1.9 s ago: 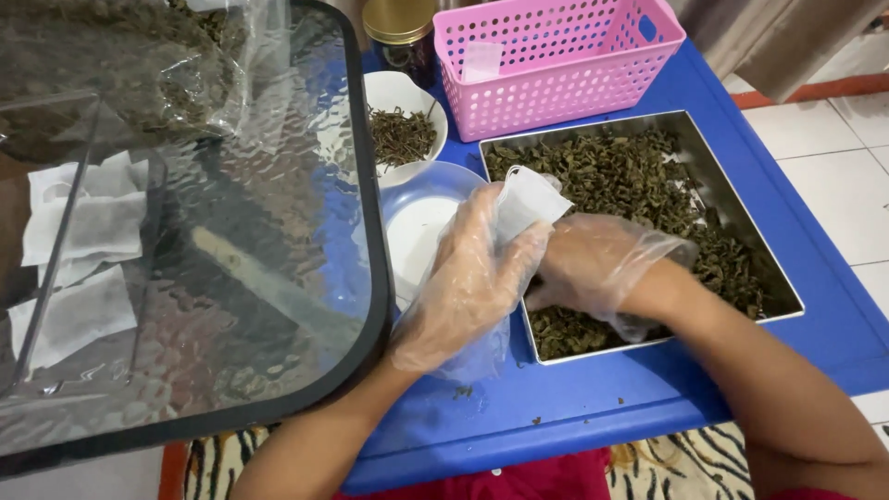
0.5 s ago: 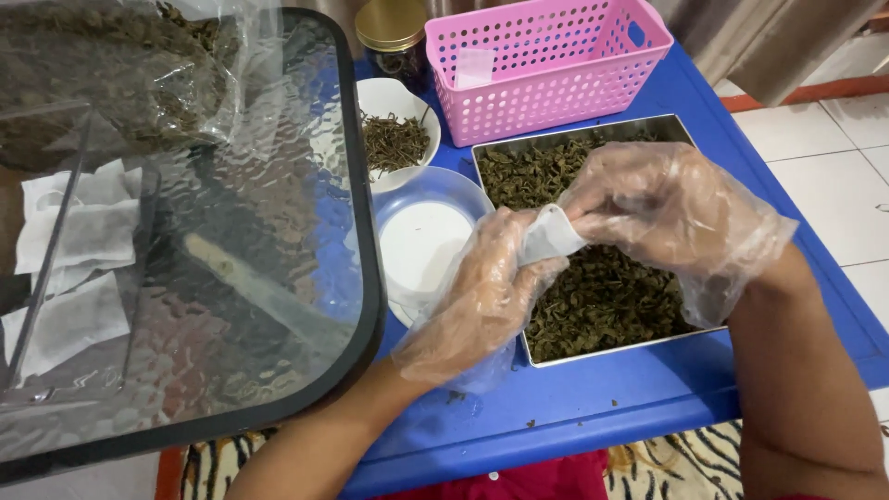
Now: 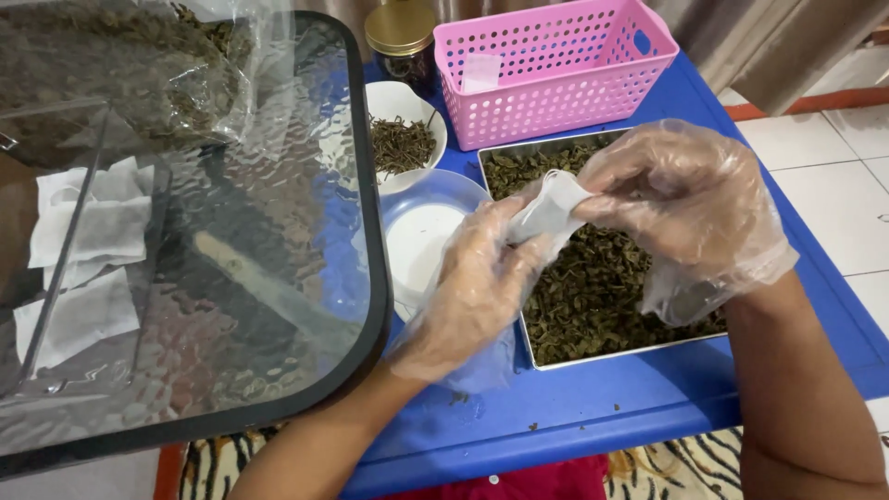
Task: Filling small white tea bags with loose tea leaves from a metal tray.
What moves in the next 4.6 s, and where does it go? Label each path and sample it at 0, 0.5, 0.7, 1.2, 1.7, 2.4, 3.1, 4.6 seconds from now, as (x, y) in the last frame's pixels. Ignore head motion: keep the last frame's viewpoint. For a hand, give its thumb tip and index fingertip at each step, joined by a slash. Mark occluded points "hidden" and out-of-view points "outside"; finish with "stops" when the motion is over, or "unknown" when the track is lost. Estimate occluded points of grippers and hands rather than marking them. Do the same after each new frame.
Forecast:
white tea bag: (550, 208) (556, 221) (552, 240) (547, 234) (540, 243) (534, 238) (546, 234) (547, 224)
left hand: (547, 244)/(542, 186) (546, 243)/(539, 207) (545, 245)/(548, 220) (545, 244)/(558, 228) (528, 233)/(529, 229) (521, 226)/(522, 233) (543, 246)/(547, 226) (541, 239)/(543, 216)
right hand: (575, 216)/(586, 191) (586, 199)/(573, 187) (600, 225)/(560, 206) (574, 219)/(560, 212) (571, 223)/(560, 224) (558, 242)/(553, 229) (561, 231)/(552, 196) (601, 201)/(576, 202)

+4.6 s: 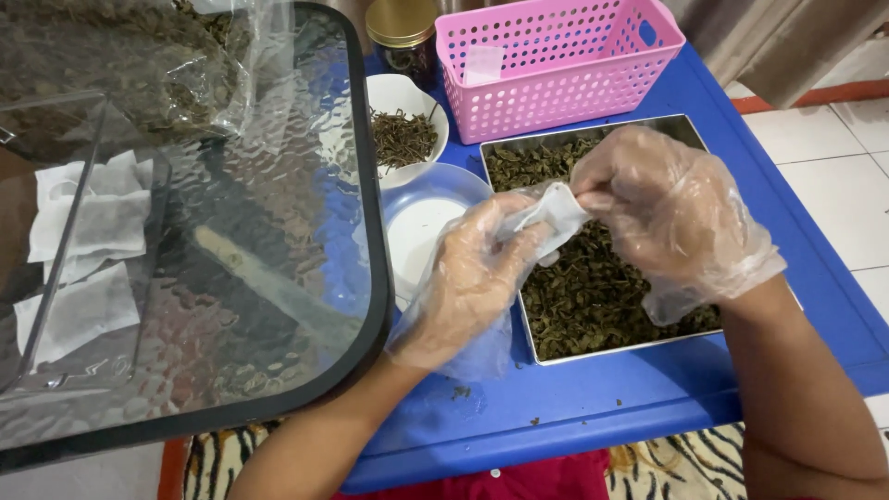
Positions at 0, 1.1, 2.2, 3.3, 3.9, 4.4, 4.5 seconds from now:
white tea bag: (551, 218) (586, 145) hidden hidden (457, 238) (531, 248) (546, 264)
left hand: (545, 234)/(547, 211) (527, 239)/(528, 236) (363, 249)/(386, 199) (370, 239)/(385, 199) (388, 236)/(400, 200) (492, 242)/(477, 179) (509, 249)/(504, 206)
right hand: (607, 194)/(582, 196) (617, 108)/(621, 116) (585, 123)/(579, 129) (562, 140)/(556, 137) (436, 241)/(424, 210) (581, 207)/(542, 216) (596, 233)/(569, 220)

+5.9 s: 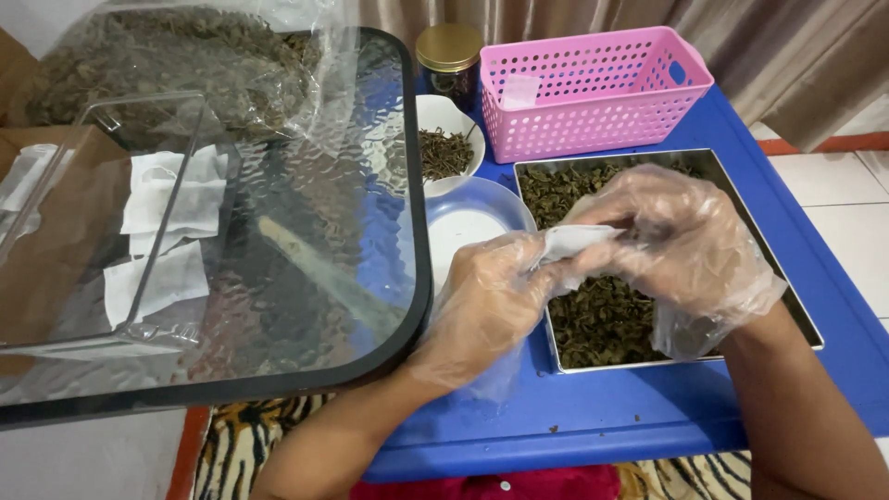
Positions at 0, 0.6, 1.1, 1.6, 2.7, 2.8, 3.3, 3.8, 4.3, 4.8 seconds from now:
white tea bag: (574, 244) (494, 134) (115, 242) (158, 255) stops
white tea bag: hidden hidden hidden hidden hidden hidden hidden hidden (591, 42) (597, 231)
left hand: (573, 266)/(571, 254) (590, 281)/(568, 284) (515, 264)/(507, 263) (558, 277)/(548, 294) (509, 213)/(505, 193) (508, 212)/(503, 193) (505, 212)/(498, 195) (511, 212)/(504, 192) (511, 210)/(502, 183) (598, 251)/(569, 181)
right hand: (577, 252)/(567, 229) (529, 109)/(540, 85) (24, 186)/(34, 212) (114, 72)/(113, 89) (633, 85)/(651, 76) (629, 87)/(646, 79) (622, 91)/(633, 87) (622, 99)/(627, 99) (620, 44)/(626, 42) (642, 214)/(635, 198)

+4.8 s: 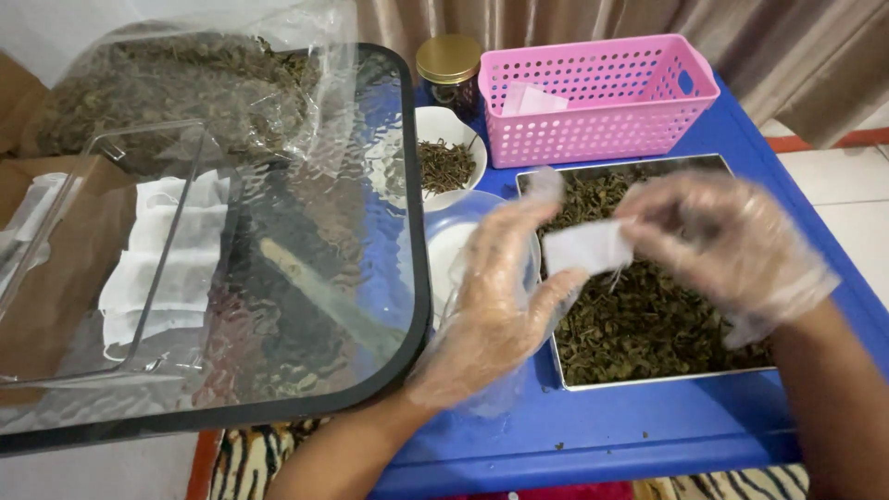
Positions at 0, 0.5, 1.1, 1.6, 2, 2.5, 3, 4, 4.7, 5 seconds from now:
white tea bag: (586, 249) (582, 276) (578, 277) (572, 272) (570, 279) (574, 282) (576, 284) (575, 262) (588, 260) (591, 258)
left hand: (577, 278)/(551, 202) (566, 269)/(568, 254) (566, 269)/(564, 252) (579, 278)/(574, 246) (580, 268)/(575, 259) (582, 273)/(571, 260) (583, 273)/(577, 265) (602, 283)/(565, 215) (602, 285)/(587, 275) (578, 277)/(580, 279)
right hand: (630, 231)/(623, 215) (619, 276)/(610, 246) (614, 282)/(605, 260) (607, 279)/(603, 256) (605, 292)/(598, 266) (607, 286)/(599, 270) (615, 288)/(601, 273) (616, 272)/(618, 249) (610, 284)/(618, 272) (599, 280)/(611, 269)

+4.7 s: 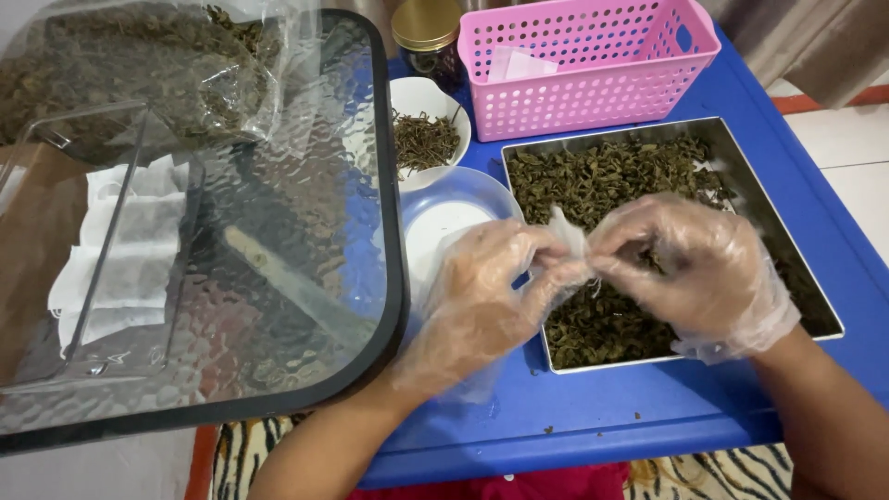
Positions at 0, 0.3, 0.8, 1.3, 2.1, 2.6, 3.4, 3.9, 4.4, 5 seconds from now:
white tea bag: (567, 242) (571, 240) (557, 252) (564, 251) (574, 268) (564, 252) (559, 250) (567, 261) stops
pinch of tea leaves: hidden hidden hidden hidden hidden hidden (598, 257) (623, 234) (610, 253) (599, 251)
left hand: (580, 269)/(567, 257) (557, 260)/(559, 262) (557, 277)/(553, 292) (572, 270)/(553, 229) (575, 281)/(564, 259) (563, 266)/(552, 247) (561, 266)/(548, 247) (573, 287)/(558, 239) (571, 277)/(561, 252) (566, 275)/(565, 252)
right hand: (592, 266)/(600, 253) (581, 262)/(592, 251) (599, 269)/(578, 254) (618, 260)/(581, 244) (620, 265)/(613, 258) (595, 295)/(596, 277) (609, 263)/(600, 263) (631, 233)/(618, 231) (621, 252)/(607, 242) (604, 261)/(604, 241)

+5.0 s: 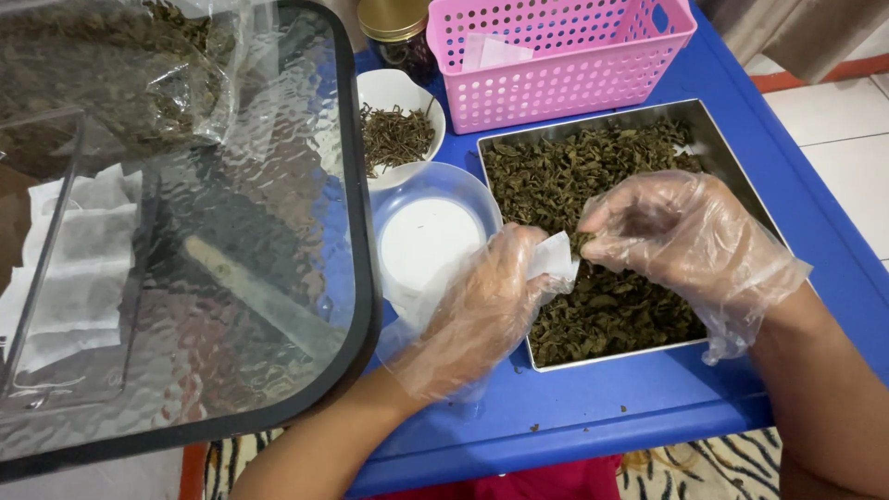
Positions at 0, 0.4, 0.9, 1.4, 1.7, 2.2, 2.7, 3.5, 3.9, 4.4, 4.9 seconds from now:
white tea bag: (551, 258) (556, 261) (554, 260) (559, 261) (567, 273) (561, 260) (534, 242) (541, 257) (523, 243) stops
left hand: (547, 270)/(545, 247) (574, 281)/(555, 255) (568, 278)/(555, 251) (562, 281)/(566, 237) (566, 289)/(566, 257) (566, 284)/(564, 252) (541, 263)/(544, 230) (544, 283)/(547, 244) (530, 269)/(536, 225) (533, 273)/(536, 230) (537, 274)/(532, 240)
right hand: (585, 254)/(585, 233) (581, 251)/(586, 234) (585, 268)/(569, 251) (614, 243)/(610, 206) (598, 261)/(585, 249) (624, 219)/(629, 209) (656, 169)/(662, 164) (428, 66)/(412, 48) (579, 252)/(596, 253) (596, 245)/(584, 247) (601, 257)/(597, 252)

